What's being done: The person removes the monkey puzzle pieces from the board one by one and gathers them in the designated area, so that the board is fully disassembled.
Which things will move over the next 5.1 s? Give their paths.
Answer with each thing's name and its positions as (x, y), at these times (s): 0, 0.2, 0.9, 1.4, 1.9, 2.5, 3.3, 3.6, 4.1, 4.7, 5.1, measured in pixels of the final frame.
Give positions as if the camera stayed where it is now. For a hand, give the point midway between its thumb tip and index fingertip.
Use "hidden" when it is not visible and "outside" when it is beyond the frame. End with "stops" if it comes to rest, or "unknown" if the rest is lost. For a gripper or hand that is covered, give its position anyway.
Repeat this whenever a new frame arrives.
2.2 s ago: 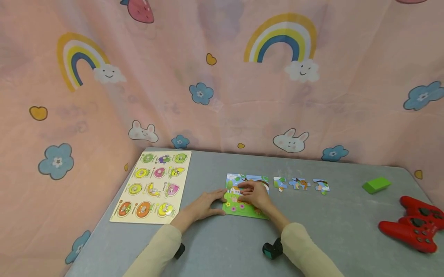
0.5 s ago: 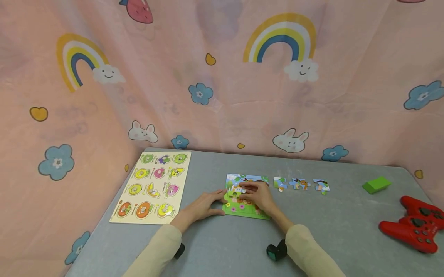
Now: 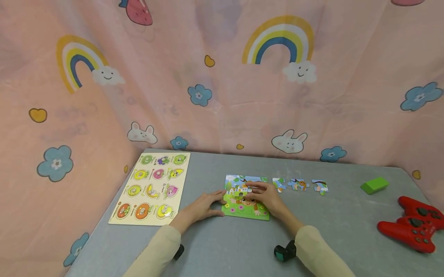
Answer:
jigsaw piece with white house: (242, 191) (246, 192) (264, 196) (279, 199) (282, 198) (282, 200) stops
right hand: (252, 188) (256, 189) (274, 194) (288, 196) (291, 196) (291, 199) (290, 199) (289, 199) (294, 197) (283, 196) (270, 196)

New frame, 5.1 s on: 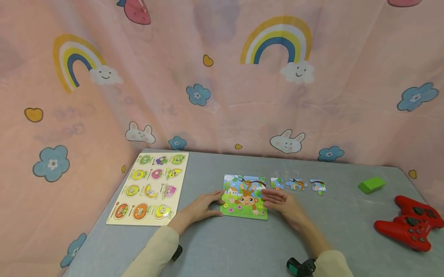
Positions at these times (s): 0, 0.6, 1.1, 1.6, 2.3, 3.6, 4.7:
jigsaw piece with monkey head: (245, 193) (245, 193) (245, 193) (245, 194) (246, 193) (251, 196) (268, 198)
right hand: (268, 195) (257, 193) (255, 195) (253, 195) (253, 194) (261, 191) (280, 197)

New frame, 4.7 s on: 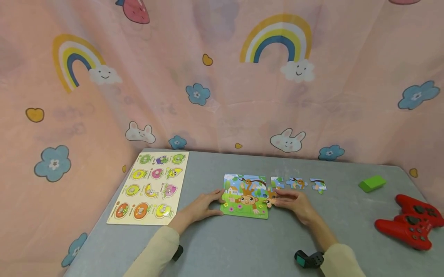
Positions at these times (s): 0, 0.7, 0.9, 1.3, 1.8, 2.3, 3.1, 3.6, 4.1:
jigsaw piece with monkey head: (268, 198) (285, 200) (291, 201) (299, 201) stops
right hand: (280, 197) (295, 199) (300, 200) (309, 199) (312, 198) (310, 198) (313, 194) (303, 193) (282, 193)

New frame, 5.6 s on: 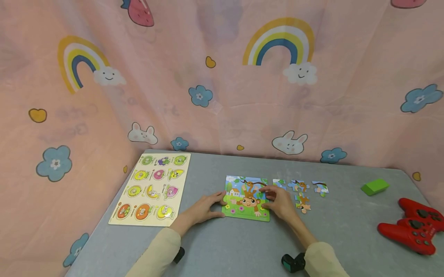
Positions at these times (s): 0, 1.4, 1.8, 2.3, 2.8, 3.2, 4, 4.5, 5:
jigsaw piece with monkey ear and tree: (260, 196) (263, 194) (268, 196) (281, 196) (294, 197) (308, 199) (325, 205) stops
right hand: (266, 197) (274, 195) (280, 196) (292, 195) (305, 197) (319, 199) (335, 205) stops

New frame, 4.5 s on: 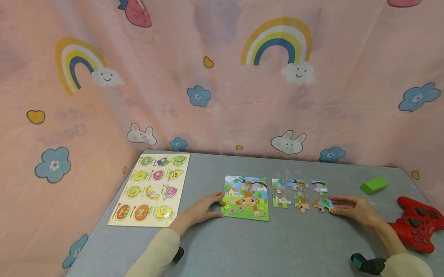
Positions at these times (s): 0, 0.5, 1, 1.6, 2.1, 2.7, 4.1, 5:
right hand: (334, 202) (333, 202) (333, 204) (331, 200) (311, 199) (280, 203) (241, 205) (239, 206)

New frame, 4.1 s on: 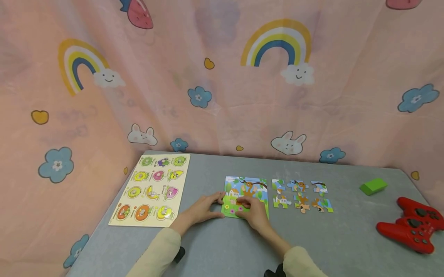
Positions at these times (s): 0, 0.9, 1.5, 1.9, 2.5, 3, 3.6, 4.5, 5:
green jigsaw piece with flowers: (230, 209) (231, 208) (231, 207) (230, 205) (232, 207) (242, 210) (261, 215) (280, 216) (284, 218)
right hand: (242, 206) (240, 206) (239, 205) (240, 204) (247, 205) (256, 208) (271, 212) (290, 213) (294, 216)

